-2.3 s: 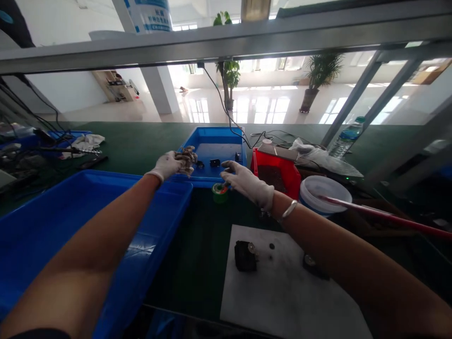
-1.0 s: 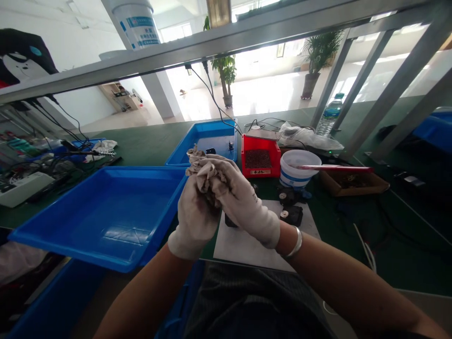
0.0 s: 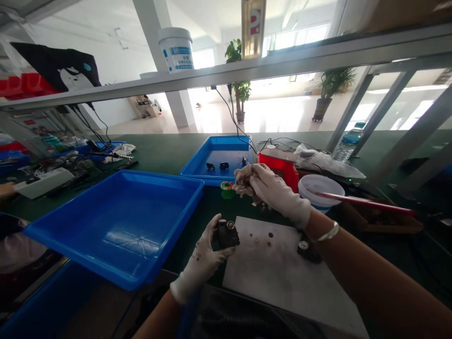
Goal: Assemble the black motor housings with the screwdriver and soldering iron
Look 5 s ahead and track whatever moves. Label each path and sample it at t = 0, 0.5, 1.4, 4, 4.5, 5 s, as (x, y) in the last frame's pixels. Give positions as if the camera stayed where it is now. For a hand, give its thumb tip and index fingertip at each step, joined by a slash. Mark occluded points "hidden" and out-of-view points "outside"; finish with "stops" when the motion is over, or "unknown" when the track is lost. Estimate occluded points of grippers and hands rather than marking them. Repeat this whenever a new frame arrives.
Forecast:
stained cloth rag: (246, 182) (226, 168) (235, 172) stops
black motor housing: (225, 235) (211, 251) (260, 279) (256, 290) (255, 293) (256, 295)
small dark blue block tool: hidden hidden hidden (299, 283) (278, 298) (278, 299)
left hand: (235, 245)/(221, 214) (214, 261)/(208, 229) (256, 292)/(250, 251) (261, 296)/(258, 263) (257, 301)/(260, 267) (257, 303)/(261, 267)
right hand: (250, 178)/(243, 177) (224, 165)/(227, 157) (265, 270)/(260, 266) (298, 273)/(287, 279) (275, 274)/(274, 289) (276, 276)/(276, 292)

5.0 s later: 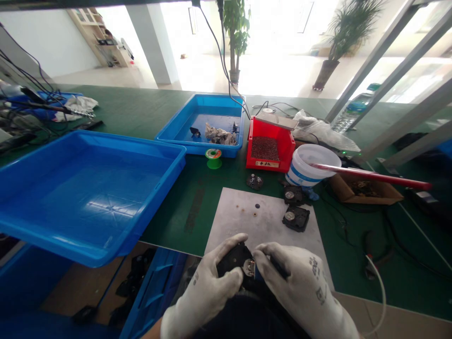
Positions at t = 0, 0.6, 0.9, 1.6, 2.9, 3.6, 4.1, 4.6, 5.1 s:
black motor housing: (237, 264) (237, 262) (243, 253) (239, 250) (247, 259) (243, 263) stops
small dark blue block tool: (260, 270) (267, 259) (267, 247) (261, 245) (278, 271) (265, 271) stops
left hand: (238, 273)/(244, 237) (241, 272)/(245, 242) (239, 257)/(242, 234) (242, 253)/(243, 238) (254, 268)/(253, 245) (252, 271)/(248, 242) stops
right hand: (259, 250)/(258, 262) (254, 261)/(254, 244) (249, 258)/(250, 238) (248, 240)/(249, 235) (281, 246)/(270, 249) (272, 252)/(261, 241) (268, 252)/(259, 243) stops

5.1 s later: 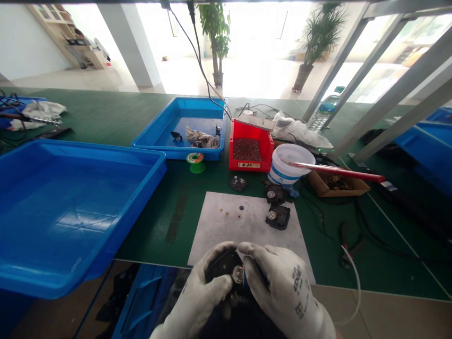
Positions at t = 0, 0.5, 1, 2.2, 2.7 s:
small dark blue block tool: (246, 275) (269, 271) stops
left hand: (236, 276)/(233, 247) (239, 277)/(234, 250) (243, 280)/(237, 251) stops
right hand: (251, 256)/(240, 251) (262, 272)/(257, 270) (253, 267)/(255, 278) (253, 266)/(254, 276) (251, 270)/(254, 276)

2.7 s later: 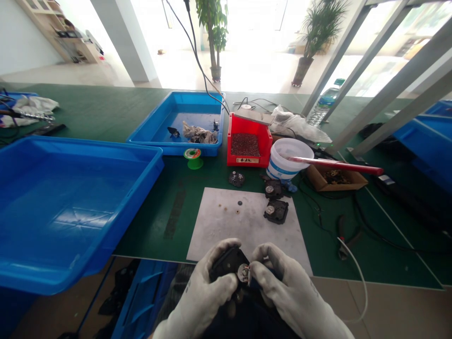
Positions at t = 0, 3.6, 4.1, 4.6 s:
black motor housing: (276, 211) hidden hidden (227, 233)

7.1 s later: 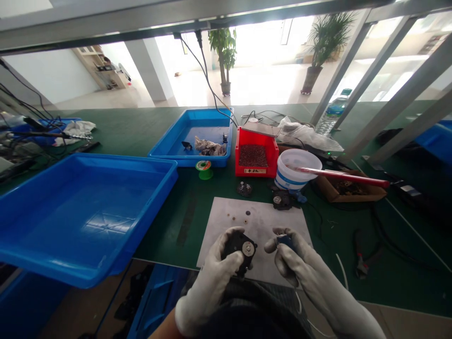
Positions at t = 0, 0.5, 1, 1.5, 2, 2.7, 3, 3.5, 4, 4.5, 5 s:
black motor housing: (239, 250) (239, 255) (239, 255) (239, 255) (239, 255) (240, 257) (239, 258) (238, 257) (244, 258) stops
small dark blue block tool: (285, 243) (265, 263) (263, 260) (262, 260) (263, 260) (264, 263) (263, 263) (262, 262) (268, 255) (270, 259) (265, 253)
left hand: (245, 250)/(243, 230) (245, 260)/(245, 235) (244, 262)/(246, 236) (243, 264)/(246, 237) (243, 264)/(246, 237) (244, 267)/(247, 238) (242, 268)/(246, 240) (245, 264)/(245, 237) (244, 283)/(245, 233) (242, 287)/(248, 237) (243, 286)/(247, 237)
right hand: (276, 242)/(271, 233) (260, 250)/(259, 253) (259, 246)/(259, 254) (258, 249)/(257, 255) (260, 249)/(259, 255) (261, 251)/(260, 258) (259, 252)/(258, 259) (259, 248)/(260, 253) (255, 272)/(260, 234) (255, 280)/(257, 236) (252, 279)/(253, 238)

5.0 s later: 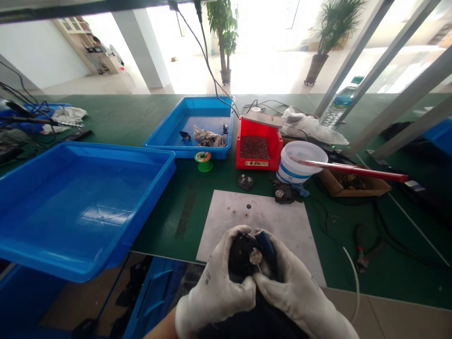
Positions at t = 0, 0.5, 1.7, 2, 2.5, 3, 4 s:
black motor housing: (244, 256) (245, 252) (246, 249) (246, 251) (243, 244) (244, 251) (248, 242)
small dark blue block tool: (266, 248) (283, 236) (270, 240) (269, 245) (263, 239) (264, 247) (268, 230)
left hand: (245, 280)/(249, 232) (244, 262)/(250, 232) (252, 247)/(251, 235) (251, 252)/(250, 238) (245, 243)/(247, 230) (247, 255)/(251, 243) (255, 237)/(250, 222)
right hand: (254, 273)/(254, 232) (267, 239)/(272, 224) (255, 239)/(259, 227) (254, 243)/(258, 229) (251, 240)/(254, 224) (253, 251)/(251, 231) (254, 229)/(257, 219)

